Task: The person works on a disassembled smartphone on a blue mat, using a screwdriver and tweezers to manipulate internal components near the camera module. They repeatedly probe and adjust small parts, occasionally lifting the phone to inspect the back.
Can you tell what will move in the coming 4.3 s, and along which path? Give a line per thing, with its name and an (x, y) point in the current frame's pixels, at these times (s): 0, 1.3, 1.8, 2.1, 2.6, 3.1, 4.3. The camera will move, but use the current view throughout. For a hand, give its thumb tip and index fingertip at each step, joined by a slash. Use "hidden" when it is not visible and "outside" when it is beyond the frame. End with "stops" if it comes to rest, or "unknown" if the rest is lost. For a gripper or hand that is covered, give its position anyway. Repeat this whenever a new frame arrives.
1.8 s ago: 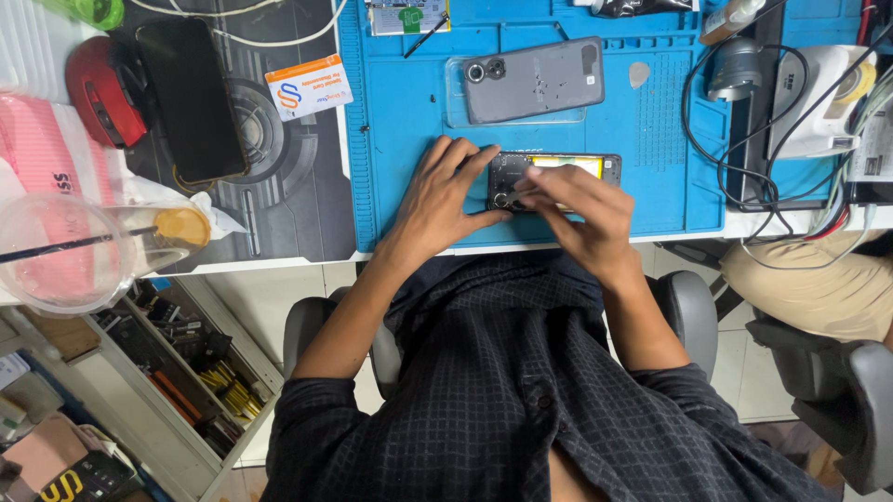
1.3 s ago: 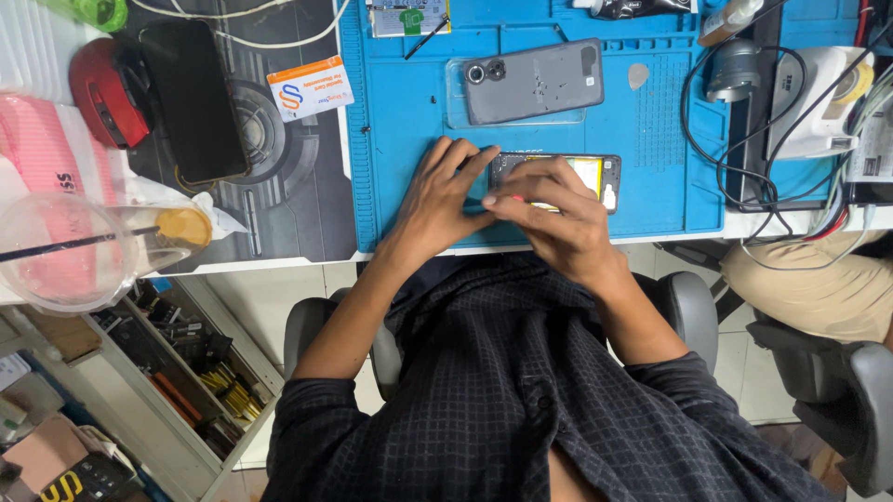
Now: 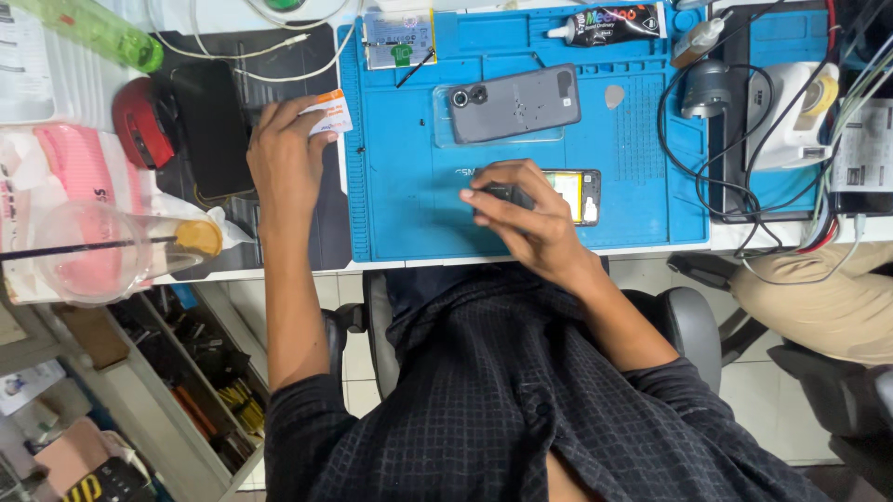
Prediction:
precision screwdriver with red cap: (476, 199) (497, 189) (484, 186) (478, 189) (477, 191) (474, 185) (481, 196)
right hand: (474, 226)/(464, 195) (490, 215)/(483, 187) (488, 212)/(475, 184) (479, 212)/(471, 187) (484, 214)/(470, 188) (485, 209)/(471, 181) (480, 226)/(469, 199)

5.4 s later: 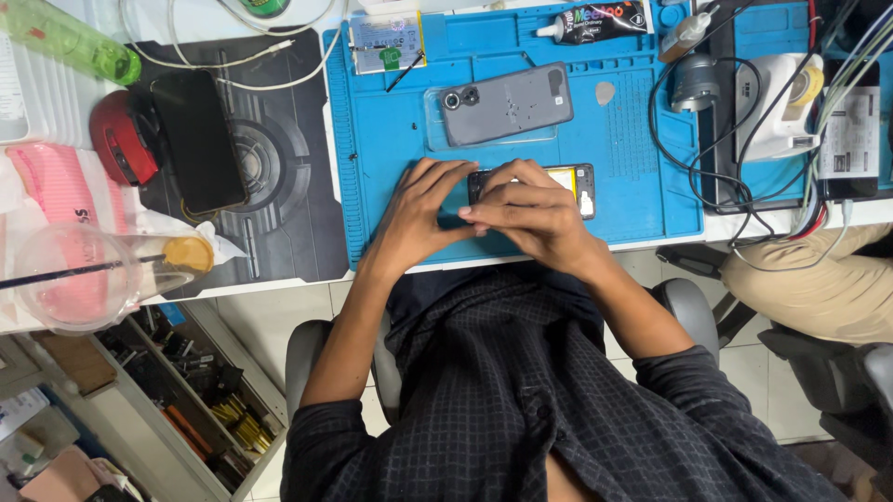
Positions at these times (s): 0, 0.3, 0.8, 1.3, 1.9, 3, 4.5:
precision screwdriver with red cap: (474, 209) (523, 167) (540, 111) (535, 111) (536, 111) (502, 165) (542, 175)
left hand: (484, 235)/(475, 165) (483, 238)/(475, 164) (482, 238)/(475, 164) (484, 239)/(476, 165) (484, 241)/(475, 165) (461, 191)/(456, 186) (481, 190)/(486, 176)
right hand: (477, 228)/(463, 207) (538, 161)/(530, 128) (563, 106)/(554, 87) (551, 107)/(541, 87) (552, 106)/(546, 85) (517, 159)/(525, 122) (555, 169)/(581, 142)

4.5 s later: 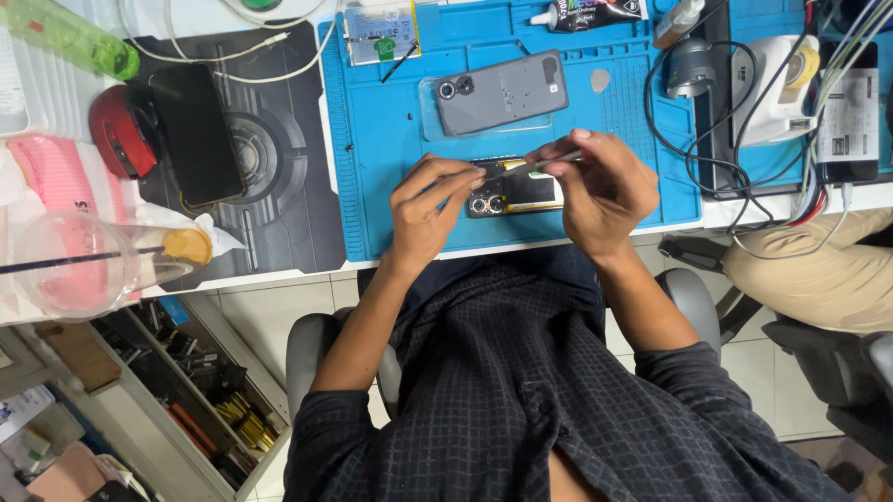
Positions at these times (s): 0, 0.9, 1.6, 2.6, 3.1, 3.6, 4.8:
precision screwdriver with red cap: (537, 165) (524, 170) (524, 173) (532, 160) (530, 160) (500, 184) (504, 193)
right hand: (550, 158)/(575, 129) (517, 178)/(539, 148) (516, 189)/(527, 135) (514, 177)/(538, 104) (512, 178)/(534, 107) (517, 202)/(504, 174) (515, 208)/(506, 186)

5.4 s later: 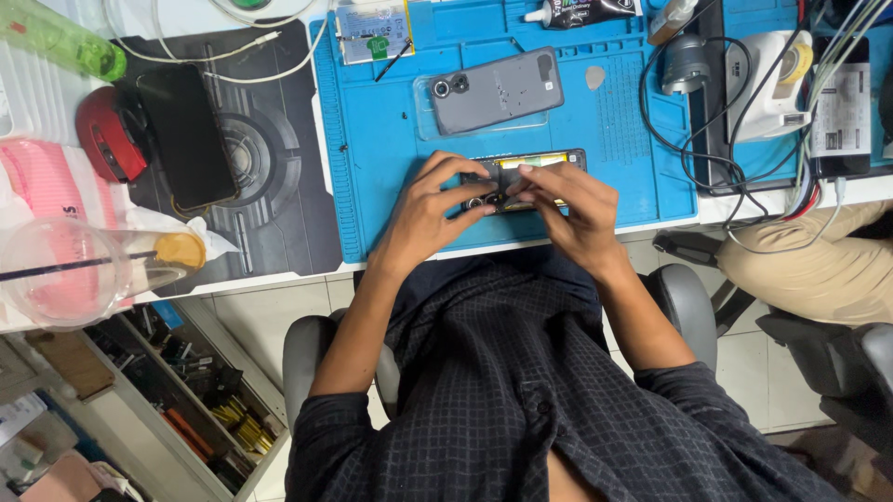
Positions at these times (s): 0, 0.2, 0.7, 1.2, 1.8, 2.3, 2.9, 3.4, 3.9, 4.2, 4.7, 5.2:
precision screwdriver with red cap: (515, 187) (519, 186) (550, 182) (545, 188) (540, 189) (543, 186) (527, 196) (528, 196) (534, 194) (545, 190) (550, 171) (535, 174)
left hand: (490, 213)/(492, 189) (493, 225)/(495, 207) (506, 214)/(503, 199) (504, 214)/(501, 205) (505, 214)/(505, 198) (501, 213)/(503, 199) (502, 223)/(509, 207) (496, 219)/(506, 209) (502, 228)/(500, 204) (500, 216)/(499, 204) (525, 209)/(508, 195) (526, 222)/(513, 206)
right hand: (528, 190)/(521, 165) (531, 187)/(524, 161) (567, 175)/(584, 146) (552, 188)/(564, 163) (544, 187)/(557, 169) (544, 187)/(564, 163) (526, 197)/(539, 178) (526, 198)/(539, 179) (533, 196)/(547, 175) (558, 183)/(580, 158) (528, 205)/(534, 193) (530, 208)/(532, 198)

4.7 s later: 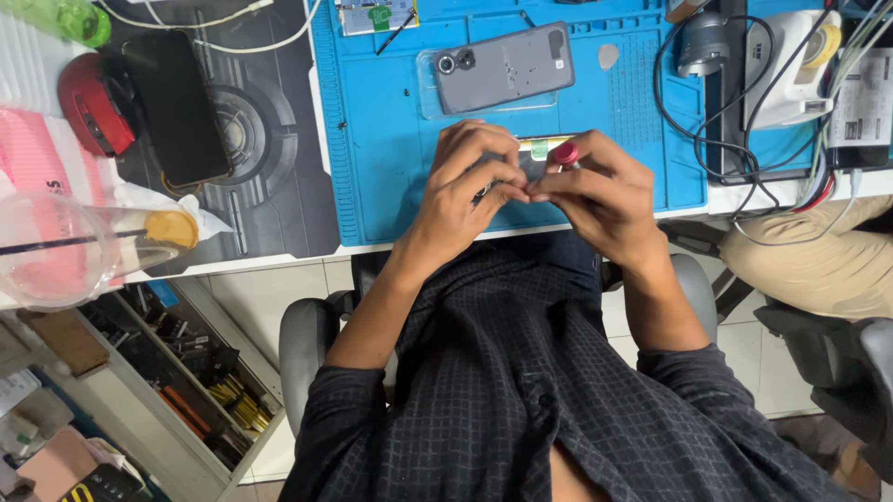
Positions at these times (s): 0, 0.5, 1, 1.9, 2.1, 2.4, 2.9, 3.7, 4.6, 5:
precision screwdriver with red cap: (561, 159) (544, 161) (565, 142) (581, 148) (578, 152) (574, 152) (572, 153) (574, 148) (584, 155) (568, 149)
left hand: (532, 198)/(515, 184) (533, 212)/(520, 195) (538, 188)/(533, 175) (542, 192)/(541, 189) (543, 192)/(541, 189) (544, 195)/(540, 189) (541, 193)/(537, 186) (551, 189)/(547, 182) (550, 198)/(550, 190) (545, 194)/(545, 185)
right hand: (536, 194)/(542, 182) (537, 197)/(540, 186) (548, 167)/(556, 160) (548, 183)/(563, 169) (552, 190)/(565, 174) (548, 189)/(563, 175) (546, 187)/(561, 174) (552, 182)/(565, 165) (557, 190)/(571, 178) (556, 192)/(564, 179)

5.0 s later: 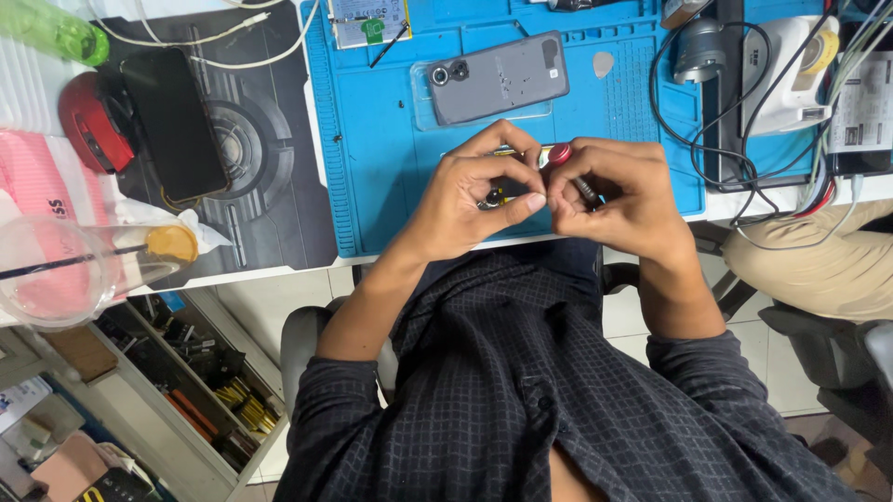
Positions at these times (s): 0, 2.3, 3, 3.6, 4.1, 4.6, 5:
precision screwdriver with red cap: (564, 159) hidden (744, 141) (743, 174) (749, 166) (763, 171) (740, 177)
small dark grey tool: hidden hidden (710, 65) (686, 103) (702, 84) (721, 87) (687, 109)
left hand: (540, 204)/(541, 195) (632, 55)/(639, 46) (669, 84)/(681, 75) (676, 85)/(686, 85) (678, 90)/(688, 90) (674, 98)/(684, 95) (666, 92)/(676, 94)
right hand: (552, 201)/(560, 189) outside (738, 153)/(725, 76) (740, 172)/(709, 107) (747, 166)/(723, 92) (762, 169)/(741, 88) (738, 174)/(707, 113)

